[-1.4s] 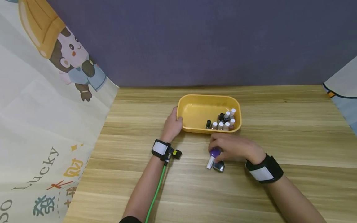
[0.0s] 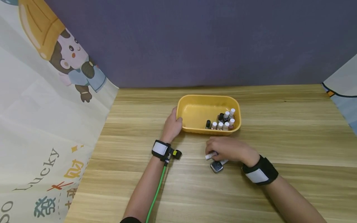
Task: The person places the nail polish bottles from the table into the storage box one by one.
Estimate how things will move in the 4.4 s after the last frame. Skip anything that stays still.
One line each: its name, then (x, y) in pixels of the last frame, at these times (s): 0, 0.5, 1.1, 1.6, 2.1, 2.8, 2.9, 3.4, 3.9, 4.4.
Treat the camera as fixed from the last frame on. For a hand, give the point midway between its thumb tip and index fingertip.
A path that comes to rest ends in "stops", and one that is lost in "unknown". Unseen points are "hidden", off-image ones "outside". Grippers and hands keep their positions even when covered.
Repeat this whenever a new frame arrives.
purple nail polish bottle with white cap: (214, 154) (213, 153) (211, 149) (209, 143) (205, 136) (211, 128) (212, 125) (214, 120) (216, 116) (216, 116)
right hand: (213, 160) (212, 158) (211, 153) (207, 145) (206, 139) (210, 131) (211, 129) (215, 120) (216, 117) (217, 117)

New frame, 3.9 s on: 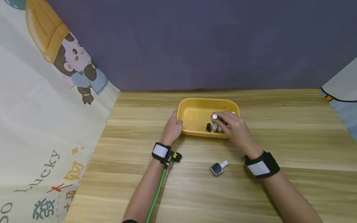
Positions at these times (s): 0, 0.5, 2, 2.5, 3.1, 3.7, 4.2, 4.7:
right hand: (216, 120) (217, 119) (217, 121) (219, 119) (223, 117) (227, 126) (229, 146) (229, 157)

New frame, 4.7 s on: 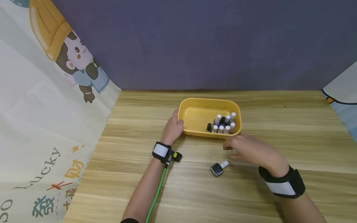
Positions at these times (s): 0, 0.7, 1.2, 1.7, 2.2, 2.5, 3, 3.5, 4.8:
square black nail polish bottle with white cap: (218, 168) (218, 168) (217, 170) (216, 166) (212, 162) (215, 161) (213, 152) (211, 148) (211, 119)
right hand: (230, 157) (228, 167) (227, 167) (224, 166) (220, 164) (222, 162) (220, 154) (216, 148) (217, 119)

